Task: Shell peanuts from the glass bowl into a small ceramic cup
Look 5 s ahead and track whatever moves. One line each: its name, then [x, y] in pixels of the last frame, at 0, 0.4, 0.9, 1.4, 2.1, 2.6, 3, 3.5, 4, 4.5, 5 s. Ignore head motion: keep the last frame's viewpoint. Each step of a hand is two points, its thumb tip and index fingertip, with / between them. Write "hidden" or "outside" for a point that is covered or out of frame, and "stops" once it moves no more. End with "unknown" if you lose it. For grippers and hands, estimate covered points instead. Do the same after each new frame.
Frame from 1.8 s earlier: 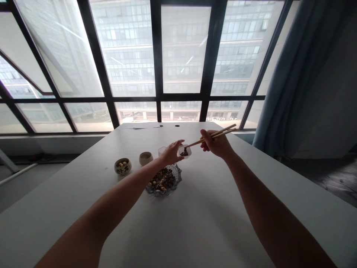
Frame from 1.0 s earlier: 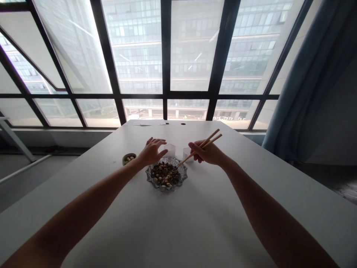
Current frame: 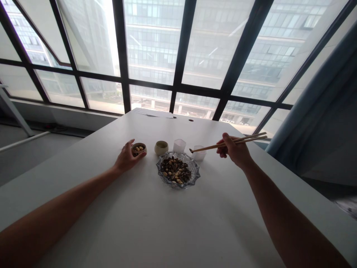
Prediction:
pair of wooden chopsticks: [229, 143] [228, 143] [206, 156] [201, 157] [205, 152] [206, 152] [211, 149] [213, 151] [218, 146] [222, 146] [233, 143]
translucent plastic cup: [179, 146] [179, 146] [179, 146] [179, 146] [179, 146] [179, 146] [179, 146] [179, 146] [179, 146] [180, 146] [188, 141]
left hand: [145, 153]/[135, 140] [145, 153]/[135, 141] [145, 153]/[136, 142] [145, 153]/[137, 142] [146, 156]/[139, 142] [146, 155]/[138, 142] [144, 152]/[135, 141] [161, 154]/[166, 140] [162, 154]/[164, 142] [174, 150]/[174, 139] [184, 147]/[190, 132]
right hand: [222, 132]/[218, 144] [218, 135]/[216, 145] [197, 149]/[198, 160] [188, 153]/[193, 162] [198, 142]/[199, 151] [201, 142]/[199, 151] [206, 139]/[204, 149] [208, 141]/[206, 151] [214, 137]/[210, 147] [217, 134]/[217, 145] [229, 131]/[221, 142]

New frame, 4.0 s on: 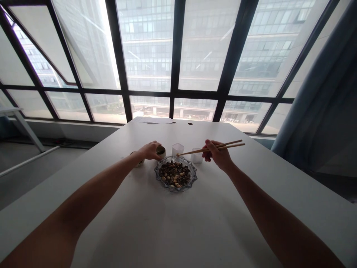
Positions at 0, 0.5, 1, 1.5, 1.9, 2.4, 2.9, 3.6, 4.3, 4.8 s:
pair of wooden chopsticks: [211, 148] [216, 147] [225, 143] [214, 147] [204, 155] [201, 158] [205, 152] [205, 152] [205, 154] [210, 151]
ceramic cup of peanuts: [139, 163] [139, 163] [139, 163] [139, 163] [139, 163] [139, 163] [133, 157] [135, 158] stops
translucent plastic cup: [177, 150] [178, 150] [185, 145] [181, 147] [177, 151] stops
left hand: [161, 159]/[163, 148] [172, 154]/[173, 144] [182, 151]/[186, 136] [181, 153]/[182, 139] [177, 152]/[175, 141] [145, 160]/[136, 148] [144, 162]/[135, 150] [144, 161]/[136, 152] [161, 158]/[161, 144] [159, 158]/[162, 142]
right hand: [205, 140]/[204, 149] [210, 136]/[211, 146] [219, 133]/[215, 144] [209, 138]/[206, 149] [193, 151]/[197, 160] [190, 155]/[196, 163] [197, 144]/[199, 154] [198, 144]/[200, 155] [196, 145]/[200, 156] [200, 142]/[202, 153]

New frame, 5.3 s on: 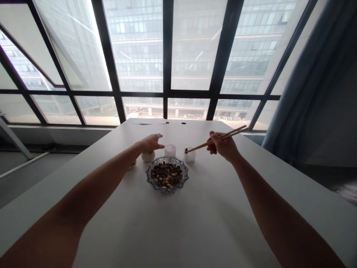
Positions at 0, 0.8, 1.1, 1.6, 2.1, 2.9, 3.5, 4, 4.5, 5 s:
pair of wooden chopsticks: [216, 140] [224, 140] [219, 140] [198, 150] [190, 155] [187, 159] [201, 147] [212, 143] [205, 146] [193, 156]
translucent plastic cup: [170, 151] [170, 151] [170, 151] [170, 151] [170, 151] [170, 151] [170, 151] [174, 145] [173, 147] [170, 150]
left hand: [164, 150]/[164, 139] [189, 159]/[194, 142] [191, 160]/[193, 143] [152, 151]/[153, 145] [135, 163]/[127, 152] [136, 163]/[128, 152] [165, 156]/[162, 143] [171, 152]/[176, 138] [173, 152]/[173, 138] [165, 151]/[163, 141]
right hand: [207, 130]/[208, 143] [211, 132]/[213, 143] [209, 133]/[210, 143] [187, 145]/[191, 155] [180, 146]/[185, 159] [174, 153]/[182, 164] [195, 137]/[196, 148] [207, 132]/[202, 143] [197, 138]/[195, 147] [180, 154]/[187, 163]

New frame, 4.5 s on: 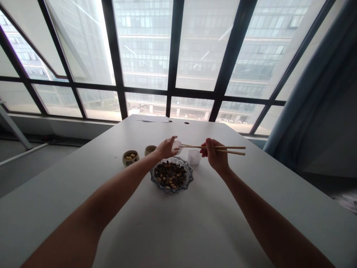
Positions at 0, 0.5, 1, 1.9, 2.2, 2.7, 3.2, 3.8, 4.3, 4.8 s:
pair of wooden chopsticks: [213, 148] [199, 158] [199, 157] [202, 153] [219, 145] [231, 142] [237, 141] [238, 142] [202, 157] [199, 158]
left hand: [176, 152]/[177, 137] [169, 151]/[167, 140] [135, 162]/[128, 149] [136, 163]/[128, 150] [151, 155]/[146, 141] [194, 161]/[194, 145] [193, 157]/[199, 141] [197, 162]/[197, 147] [147, 150]/[148, 143] [137, 160]/[127, 148]
right hand: [205, 139]/[201, 149] [186, 154]/[192, 164] [187, 152]/[190, 162] [196, 141]/[197, 153] [209, 136]/[208, 146] [221, 133]/[220, 145] [225, 133]/[222, 144] [228, 129]/[223, 143] [192, 150]/[196, 161] [187, 151]/[193, 163]

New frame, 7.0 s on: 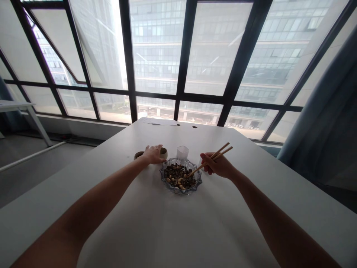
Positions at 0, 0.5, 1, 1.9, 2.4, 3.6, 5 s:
pair of wooden chopsticks: [210, 162] [213, 160] [213, 160] [227, 152] [217, 155] [212, 157] [248, 147]
left hand: [166, 161]/[164, 146] [164, 159]/[169, 141] [165, 160]/[164, 144] [184, 156]/[189, 142] [184, 156]/[184, 144] [148, 157]/[142, 146] [205, 167]/[207, 149]
right hand: [199, 154]/[204, 165] [202, 155]/[206, 165] [202, 154]/[207, 165] [223, 141]/[215, 151] [210, 145]/[207, 157] [209, 145]/[207, 157] [238, 136]/[233, 149]

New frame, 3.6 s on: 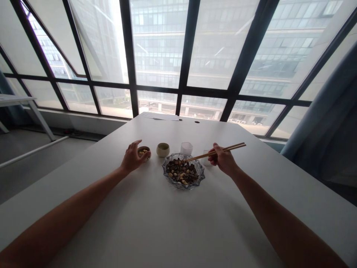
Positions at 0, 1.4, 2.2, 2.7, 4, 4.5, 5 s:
pair of wooden chopsticks: [215, 153] [255, 142] [210, 162] [216, 171] [216, 167] [218, 165] [214, 167]
left hand: [149, 152]/[143, 141] [207, 163]/[210, 144] [150, 156]/[143, 143] stops
right hand: [212, 140]/[210, 152] [245, 131]/[238, 144] [197, 156]/[201, 167] [204, 161]/[206, 172] [204, 159]/[206, 171] [209, 155]/[208, 167] [203, 160]/[202, 170]

